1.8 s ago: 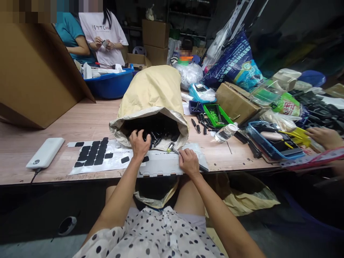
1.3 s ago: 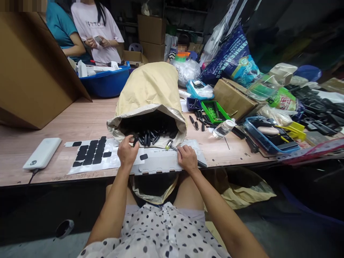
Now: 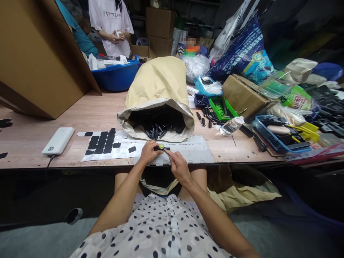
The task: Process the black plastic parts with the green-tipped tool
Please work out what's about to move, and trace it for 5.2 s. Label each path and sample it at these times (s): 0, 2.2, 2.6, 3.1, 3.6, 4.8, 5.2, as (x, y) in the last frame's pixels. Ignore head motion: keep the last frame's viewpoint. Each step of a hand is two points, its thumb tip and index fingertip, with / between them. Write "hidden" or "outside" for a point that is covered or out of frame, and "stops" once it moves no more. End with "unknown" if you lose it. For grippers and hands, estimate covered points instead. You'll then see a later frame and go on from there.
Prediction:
small green-tipped hammer: (171, 157) (190, 147) (190, 148) (190, 147) (190, 148) (178, 154) (192, 149)
black plastic part: hidden hidden hidden (141, 133) (162, 149) stops
right hand: (171, 157)/(164, 150) (183, 144)/(180, 141) (183, 144)/(180, 141) (183, 144)/(180, 140) (184, 144)/(180, 140) (178, 155)/(171, 147) (185, 145)/(181, 141)

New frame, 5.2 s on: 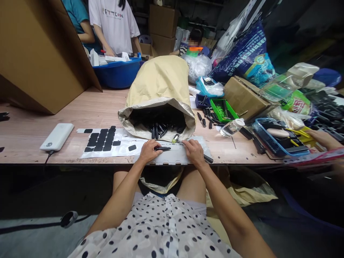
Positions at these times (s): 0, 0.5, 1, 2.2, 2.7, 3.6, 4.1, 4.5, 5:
small green-tipped hammer: (191, 149) (190, 149) (190, 149) (190, 149) (176, 153) (178, 152) (191, 149) stops
black plastic part: (163, 148) (173, 171) hidden hidden hidden hidden hidden hidden hidden
black plastic part: hidden hidden hidden (161, 148) (160, 147) (161, 147) (162, 147) (172, 174) hidden
left hand: (160, 151)/(161, 149) (168, 172)/(171, 170) (162, 178)/(164, 176) (158, 149)/(159, 147) (159, 148)/(161, 146) (159, 148)/(161, 146) (160, 149)/(160, 147) (167, 174)/(170, 172) (162, 175)/(163, 172)
right hand: (185, 145)/(181, 141) (184, 145)/(180, 141) (183, 145)/(180, 141) (184, 145)/(180, 141) (174, 152)/(169, 146) (176, 153)/(170, 145) (185, 145)/(180, 140) stops

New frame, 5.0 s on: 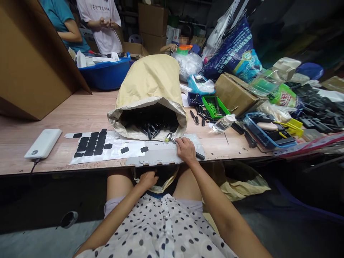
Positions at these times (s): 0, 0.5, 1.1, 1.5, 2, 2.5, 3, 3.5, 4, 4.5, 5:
small green-tipped hammer: (184, 147) (184, 146) (184, 146) (184, 146) (170, 153) (171, 157) (188, 146) stops
black plastic part: hidden (149, 133) (157, 151) (157, 149) (158, 149) (158, 149) (158, 149) (167, 170) hidden hidden hidden
black plastic part: hidden hidden hidden hidden hidden hidden hidden (156, 133) (156, 133) (156, 134) (155, 146)
left hand: (159, 175)/(159, 172) (150, 136)/(148, 134) (153, 153)/(157, 151) (156, 151)/(155, 149) (157, 151)/(156, 150) (157, 150)/(156, 150) (157, 152)/(155, 150) (164, 170)/(165, 169) (155, 174)/(157, 171) (157, 136)/(154, 135) (153, 148)/(152, 147)
right hand: (177, 143)/(174, 140) (177, 143)/(174, 140) (177, 143)/(174, 140) (178, 143)/(175, 139) (167, 155)/(160, 147) (170, 157)/(163, 150) (181, 142)/(177, 138) stops

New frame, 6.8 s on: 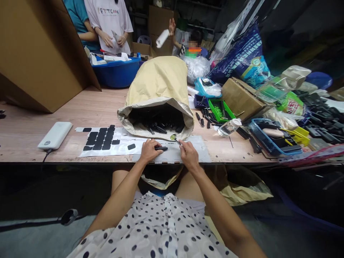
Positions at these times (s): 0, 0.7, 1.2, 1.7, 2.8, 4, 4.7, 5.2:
small green-tipped hammer: (184, 147) (190, 147) (190, 147) (190, 146) (190, 147) (174, 155) (194, 147) (193, 147)
black plastic part: (161, 148) (166, 157) hidden hidden hidden hidden hidden hidden
black plastic part: (161, 130) (161, 130) (161, 130) (161, 130) (164, 134) (162, 148) (163, 149) (175, 179)
left hand: (161, 151)/(161, 148) (165, 159)/(167, 157) (157, 172)/(158, 168) unknown
right hand: (181, 146)/(177, 141) (184, 142)/(182, 138) (183, 142)/(181, 138) (184, 141)/(182, 138) (183, 142)/(181, 138) (172, 155)/(165, 148) (187, 143)/(183, 139) (186, 143)/(183, 139)

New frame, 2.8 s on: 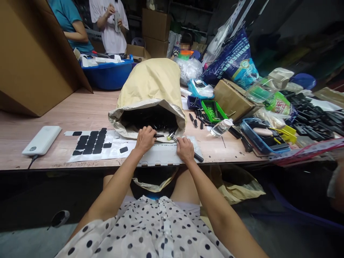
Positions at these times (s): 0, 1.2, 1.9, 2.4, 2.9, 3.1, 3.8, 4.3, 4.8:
small green-tipped hammer: (184, 148) (168, 157) (188, 147) (188, 148) (188, 148) (187, 148) (188, 148) (187, 148) (167, 153)
black plastic part: (158, 135) (156, 150) (158, 151) (169, 181) hidden hidden hidden hidden hidden
black plastic part: hidden hidden hidden hidden hidden hidden (144, 132) (156, 149) (156, 148)
left hand: (154, 138)/(156, 137) (156, 152)/(155, 151) (155, 153)/(155, 150) (163, 178)/(166, 177) (156, 181)/(158, 180) (161, 164)/(161, 167) (143, 136)/(143, 137) (155, 151)/(155, 148) (156, 151)/(154, 150)
right hand: (178, 143)/(176, 139) (166, 156)/(159, 150) (182, 144)/(178, 140) (180, 144)/(177, 140) (180, 144)/(177, 140) (181, 144)/(177, 140) (180, 144)/(177, 140) (180, 143)/(177, 140) (165, 153)/(158, 147)

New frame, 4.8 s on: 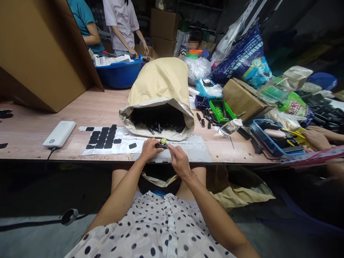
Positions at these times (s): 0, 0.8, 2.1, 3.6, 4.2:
small green-tipped hammer: (174, 151) (192, 147) (192, 147) (192, 146) (176, 152)
left hand: (162, 149)/(160, 147) (161, 148)/(161, 147) (168, 173)/(169, 173) (160, 148)/(161, 146) (161, 148)/(161, 145)
right hand: (171, 151)/(164, 145) (184, 142)/(181, 138) (185, 142)/(182, 139) (185, 142)/(182, 139) (173, 150)/(167, 145)

